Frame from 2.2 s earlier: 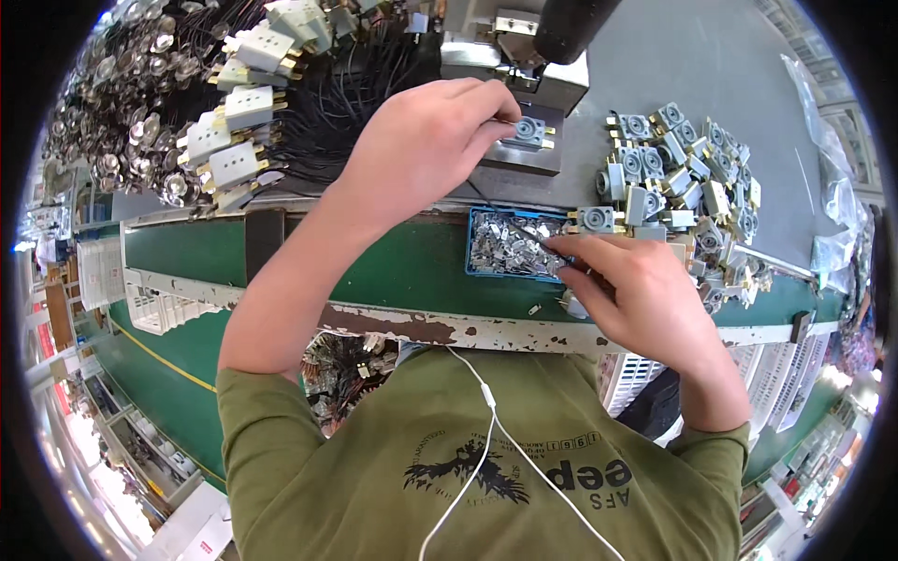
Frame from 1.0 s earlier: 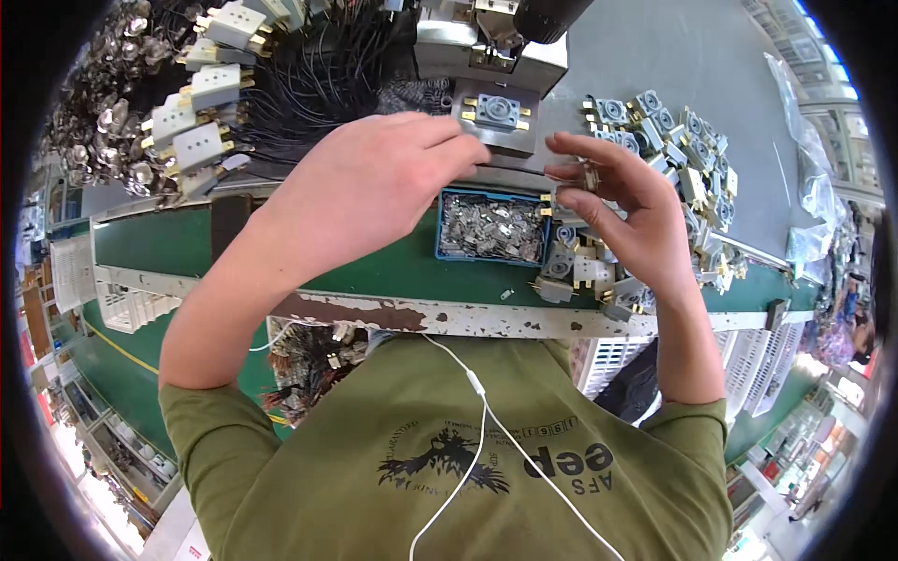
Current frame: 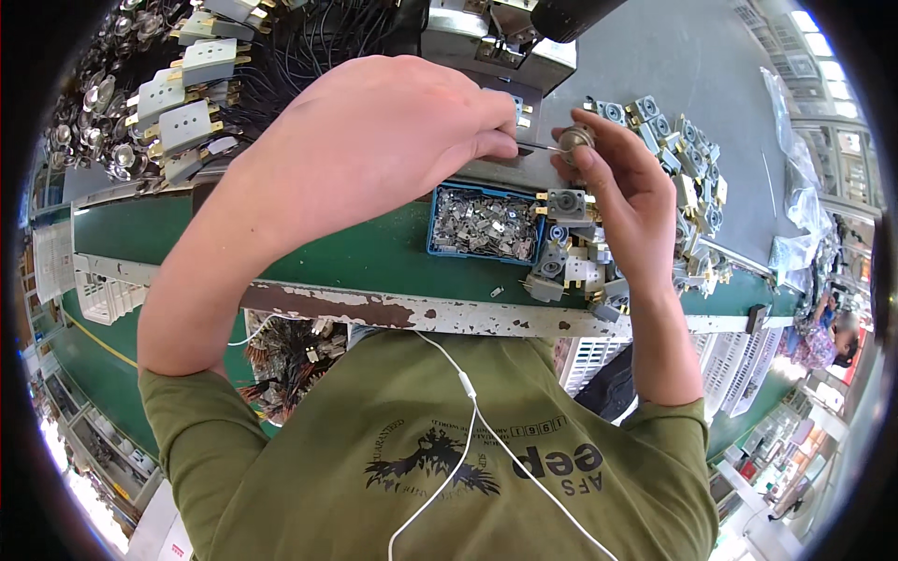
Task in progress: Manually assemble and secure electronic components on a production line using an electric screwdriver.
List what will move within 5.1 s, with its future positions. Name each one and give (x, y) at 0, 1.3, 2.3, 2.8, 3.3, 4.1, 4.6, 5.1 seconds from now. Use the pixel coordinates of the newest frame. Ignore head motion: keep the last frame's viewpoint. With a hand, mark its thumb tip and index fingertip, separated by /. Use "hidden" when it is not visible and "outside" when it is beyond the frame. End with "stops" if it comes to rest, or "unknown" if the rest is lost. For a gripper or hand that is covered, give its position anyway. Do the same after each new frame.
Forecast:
black electric screwdriver: (571, 15) (571, 15) (571, 15) (571, 15) (702, 26) outside outside (692, 27)
round metal cap with black lead: (574, 143) (543, 156) (511, 190) (498, 108) (497, 110) (504, 111) (497, 110) (502, 105)
left hand: (475, 147)/(472, 131) (445, 153)/(472, 135) (473, 196)/(498, 171) (461, 114)/(498, 91) (471, 117)/(494, 92) (460, 113)/(497, 102) (463, 113)/(498, 92) (475, 118)/(497, 95)
right hand: (580, 151)/(569, 116) (542, 169)/(529, 135) (540, 153)/(541, 84) unknown

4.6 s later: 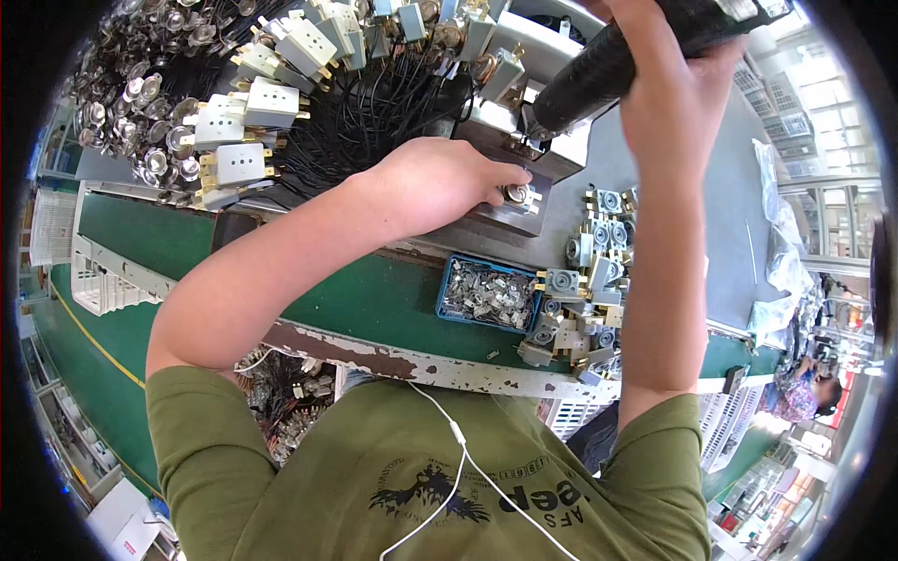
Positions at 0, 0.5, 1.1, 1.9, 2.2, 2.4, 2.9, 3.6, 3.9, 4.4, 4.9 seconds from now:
black electric screwdriver: (638, 49) (696, 132) (691, 132) (671, 138) (688, 145) (676, 77) (676, 77) (676, 77) (674, 102) (707, 103) (703, 90)
right hand: outside (674, 71)/(700, 67) (629, 78)/(652, 78) (624, 93)/(635, 87) (689, 103)/(682, 83) (627, 147)/(681, 105) (511, 259)/(517, 252) (763, 63)/(751, 38) (707, 14)/(711, 22) (730, 26)/(743, 30) (680, 25)/(722, 37)

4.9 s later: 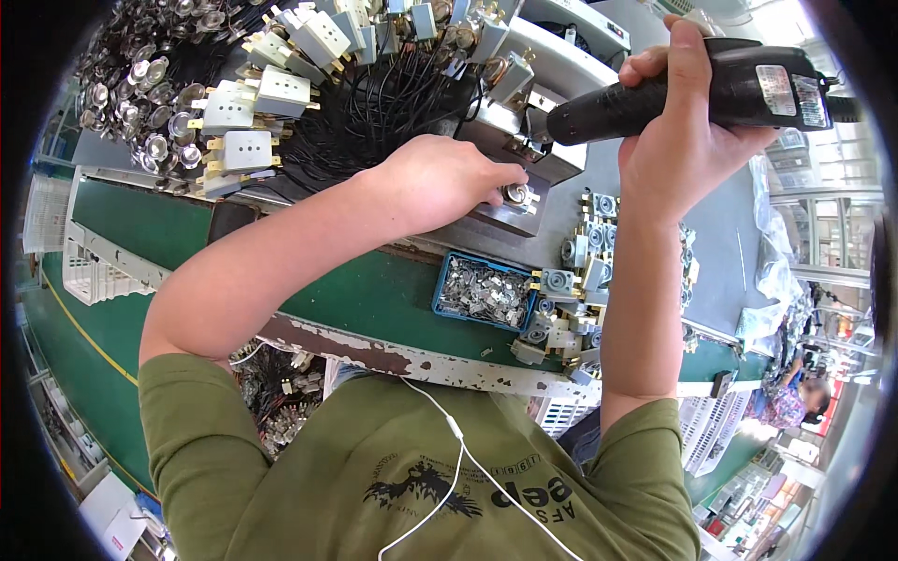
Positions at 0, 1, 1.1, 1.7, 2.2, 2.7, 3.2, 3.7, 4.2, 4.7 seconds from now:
black electric screwdriver: (695, 95) (690, 136) (687, 136) (676, 131) (642, 139) (698, 178) (747, 222) (707, 117) (690, 88) (604, 63)
left hand: (478, 189)/(509, 184) (473, 191)/(508, 179) (472, 191)/(507, 178) (471, 191)/(509, 178) (482, 193)/(510, 176) (485, 207)/(523, 196) (463, 292)/(469, 289) (481, 307)/(487, 301) (482, 305)/(496, 294) (482, 281)/(490, 273)
right hand: (675, 33)/(715, 45) (659, 85)/(683, 80) (656, 84)/(683, 84) (632, 90)/(667, 91) (618, 87)/(648, 79) unknown

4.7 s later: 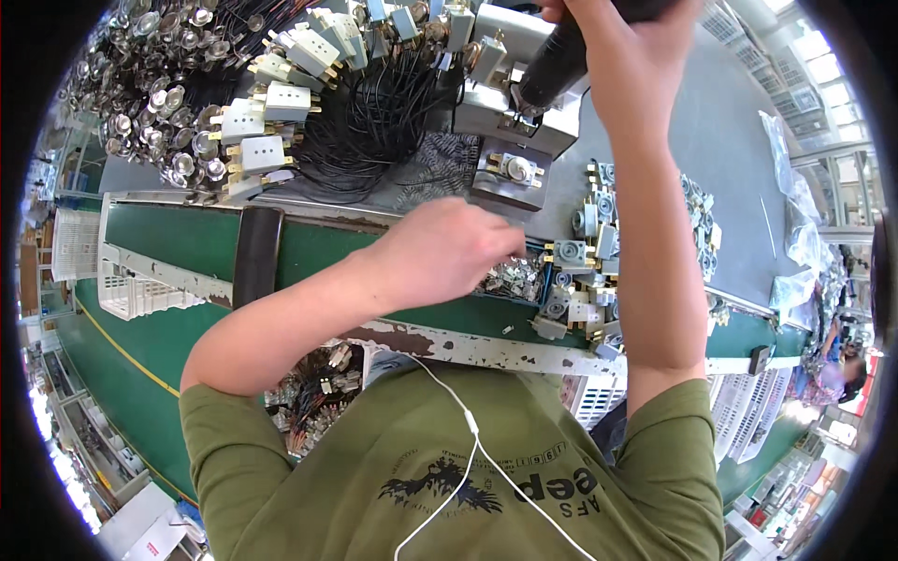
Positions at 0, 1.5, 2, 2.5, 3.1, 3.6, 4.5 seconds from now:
black electric screwdriver: (582, 35) (592, 104) (567, 95) (556, 87) (578, 82) (698, 104) (667, 31)
grey switch housing with brass terminals: (516, 170) (516, 170) (516, 170) (516, 170) (516, 170) (533, 181) outside
left hand: (494, 261)/(502, 253) (490, 183)/(487, 174) (484, 183)/(484, 174) (492, 183)/(488, 154) (497, 184)/(480, 162) (512, 191)/(515, 171) (256, 12)/outside
right hand: outside (559, 29)/outside (535, 26)/outside (498, 24)/outside (494, 34)/(535, 15) (676, 36)/(665, 4) (453, 170)/(467, 122)

